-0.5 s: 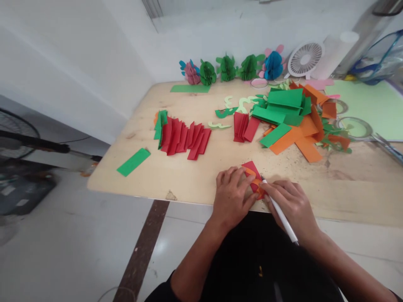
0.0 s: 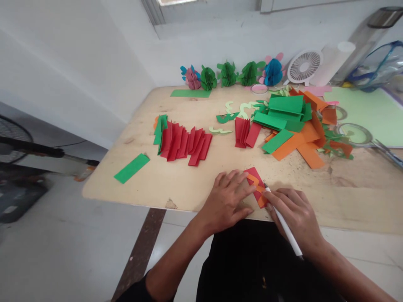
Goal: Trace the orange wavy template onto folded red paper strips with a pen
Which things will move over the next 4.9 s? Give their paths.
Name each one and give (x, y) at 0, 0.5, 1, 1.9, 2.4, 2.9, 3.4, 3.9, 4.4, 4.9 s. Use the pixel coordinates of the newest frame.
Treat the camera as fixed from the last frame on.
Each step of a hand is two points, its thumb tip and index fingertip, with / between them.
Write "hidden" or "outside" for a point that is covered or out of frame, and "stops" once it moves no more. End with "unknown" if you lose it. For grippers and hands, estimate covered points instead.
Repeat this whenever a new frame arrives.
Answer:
white pen: (284, 222) (284, 222) (292, 204) (277, 187) (280, 190) (283, 192) (286, 193) (284, 185) stops
left hand: (252, 211)/(255, 189) (245, 216)/(252, 191) (245, 213)/(251, 191) stops
right hand: (271, 204)/(263, 195) (271, 204)/(262, 195) (266, 189)/(258, 181) (254, 180)/(253, 179) (257, 181)/(255, 181) (260, 182)/(258, 183) (262, 183)/(261, 184) (259, 182)/(258, 184) stops

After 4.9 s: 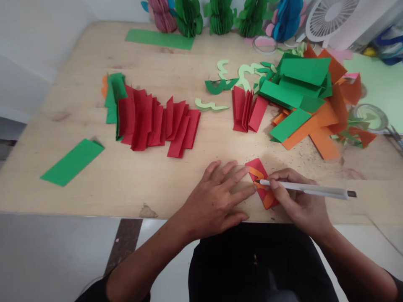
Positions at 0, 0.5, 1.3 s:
white pen: (306, 188) (310, 186) (313, 226)
right hand: (270, 180)/(269, 183) (273, 177)/(273, 180) (281, 204)/(271, 193)

